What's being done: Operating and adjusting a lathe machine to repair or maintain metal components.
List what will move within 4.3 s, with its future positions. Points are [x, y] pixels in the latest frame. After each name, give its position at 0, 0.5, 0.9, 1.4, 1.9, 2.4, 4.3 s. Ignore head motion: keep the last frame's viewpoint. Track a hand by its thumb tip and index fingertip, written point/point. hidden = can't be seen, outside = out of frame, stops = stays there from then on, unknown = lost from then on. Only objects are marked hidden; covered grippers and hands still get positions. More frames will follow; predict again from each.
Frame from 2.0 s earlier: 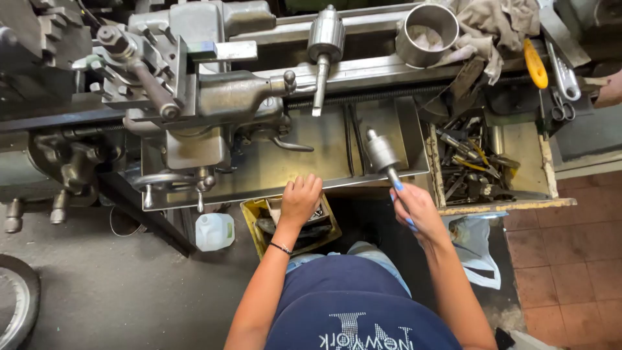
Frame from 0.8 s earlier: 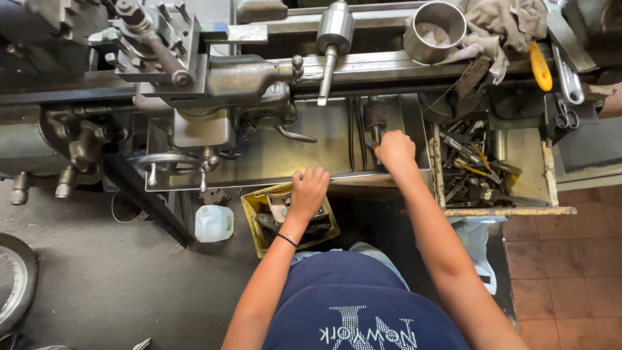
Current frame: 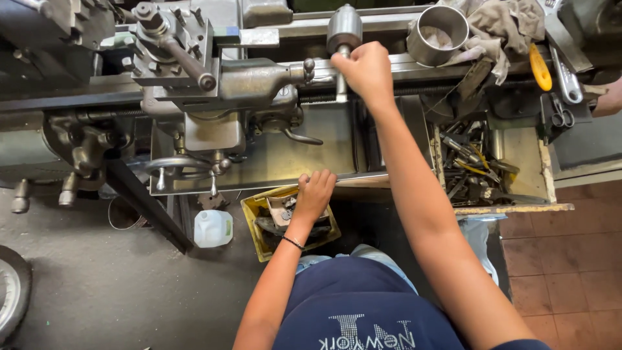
drill chuck with taper shank: [343, 44] [381, 92] [356, 146] [339, 126] [345, 123] stops
short steel tube: [438, 35] [438, 35] [438, 35] [438, 35] [438, 35] [438, 35] [354, 33]
right hand: [338, 62]/[358, 74] [380, 114]/[380, 126] [356, 154]/[359, 166] [340, 147]/[343, 151] [337, 134]/[346, 142] [348, 158]/[345, 152] [342, 55]/[352, 7]

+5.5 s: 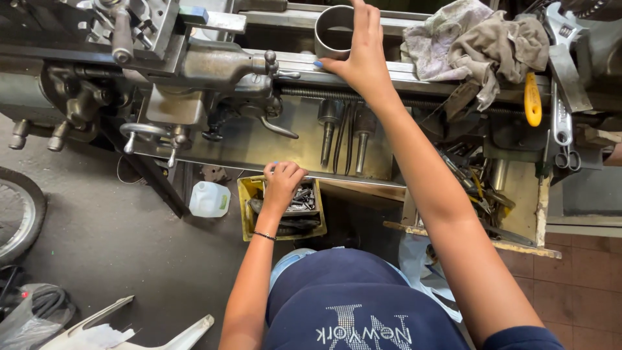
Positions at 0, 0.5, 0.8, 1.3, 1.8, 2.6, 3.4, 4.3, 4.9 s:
bunch of dirty rags: [478, 47] [478, 47] [473, 40] [432, 58] [462, 187] [561, 191] [554, 161] stops
left hand: [306, 177]/[305, 176] [304, 177]/[305, 176] [302, 178]/[304, 178] [300, 179]/[302, 178] [301, 177]/[301, 177] [293, 176]/[297, 177] [297, 184]/[307, 177] [306, 179]/[313, 173] [367, 188]/[370, 182]
right hand: [320, 62]/outside [341, 59]/outside [442, 53]/[487, 29] [459, 76]/[477, 57] [473, 201]/[496, 184] [580, 211]/[613, 215] [591, 129]/[618, 110] [378, 189]/[377, 185] [389, 185]/[385, 184]

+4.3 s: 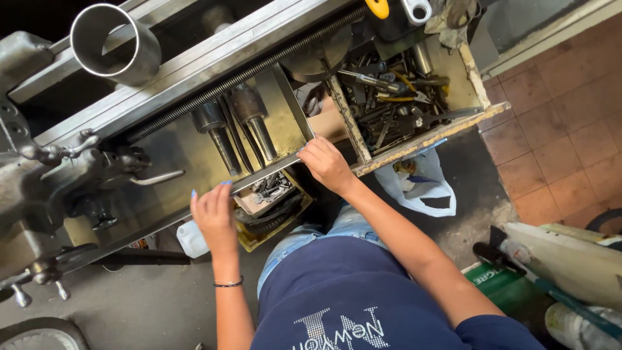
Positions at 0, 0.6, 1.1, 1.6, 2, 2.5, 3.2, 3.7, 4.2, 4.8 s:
long steel tray: [155, 180] [162, 167] [163, 169] [157, 158] [160, 152] [157, 139] stops
left hand: [226, 195]/[228, 184] [292, 160]/[292, 153] [288, 159]/[283, 164] [276, 134]/[269, 140] [278, 128]/[263, 116] [339, 103]/[334, 91] [244, 167]/[244, 159] [150, 274]/[145, 268] [102, 294]/[98, 290] [22, 213]/[34, 204]
right hand: [299, 158]/[297, 154] [302, 151]/[300, 151] [303, 144]/[302, 146] [283, 130]/[282, 130] [296, 131]/[286, 121] [360, 28]/[359, 19] [257, 164]/[253, 159] [174, 252]/[149, 241] [116, 285]/[98, 279] [73, 276]/[57, 255]

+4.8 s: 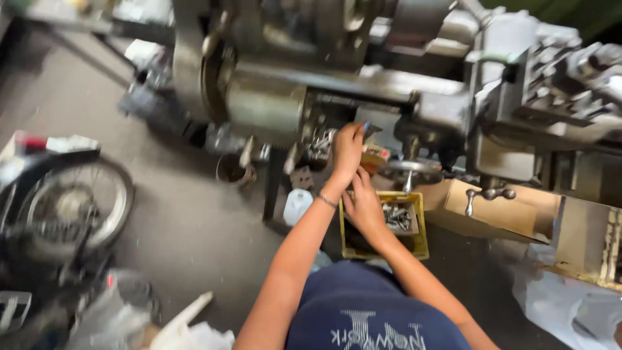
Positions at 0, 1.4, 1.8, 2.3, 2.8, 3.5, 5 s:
long steel tray: [496, 146] [496, 146] [496, 146] [496, 146] [496, 146] [501, 160] [468, 171]
left hand: [364, 125]/[367, 125] [491, 242]/[510, 234] [551, 247]/[580, 233] outside outside [418, 207]/[408, 212] [460, 197]/[455, 197]
right hand: [343, 192]/[349, 170] [521, 227]/[534, 220] outside outside outside [510, 197]/[518, 193] outside

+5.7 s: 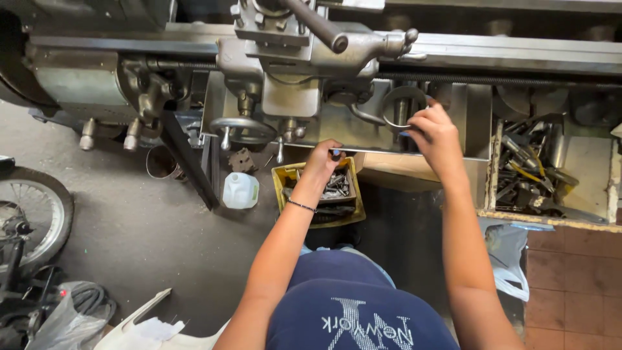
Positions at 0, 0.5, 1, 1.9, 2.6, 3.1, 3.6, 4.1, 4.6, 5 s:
short steel tube: [404, 108] [383, 104] [406, 109] [397, 89] [397, 89] [397, 89] [397, 89] [397, 89] hidden hidden
long steel tray: [348, 124] [348, 122] [346, 120] [347, 105] [340, 97] [341, 100] [343, 100] [341, 96] stops
left hand: [340, 144]/[336, 144] [342, 144]/[337, 145] [341, 144]/[337, 145] [350, 118]/[347, 121] [339, 110]/[333, 112] [337, 111]/[330, 111] [336, 113]/[332, 113] [326, 148]/[335, 151] [267, 183]/[280, 168] [195, 124]/[204, 110]
right hand: [405, 130]/[407, 123] [385, 127]/[384, 119] [403, 128]/[410, 125] [380, 129]/[385, 133] [372, 119]/[378, 117] [377, 119]/[381, 118] [372, 126]/[380, 120] [393, 133]/[399, 116] [351, 134]/[349, 129] [244, 176]/[242, 164]

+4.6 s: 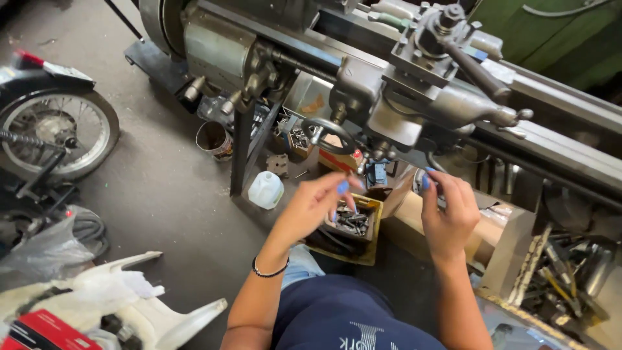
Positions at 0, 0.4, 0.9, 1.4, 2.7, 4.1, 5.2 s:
metal handwheel with crank handle: [328, 136] [332, 139] [340, 143] [342, 148] [351, 151] [370, 164] [387, 178]
left hand: [343, 189]/[359, 181] [301, 117]/[313, 109] [310, 106]/[324, 100] [318, 116]/[331, 111] [287, 108]/[303, 101] [313, 116]/[325, 110] [332, 110]/[345, 106]
right hand: [428, 178]/[429, 173] [310, 177]/[310, 166] [329, 136]/[319, 145] [348, 151]/[339, 157] [341, 147]/[340, 159] [350, 151]/[352, 168] [391, 185]/[389, 193]

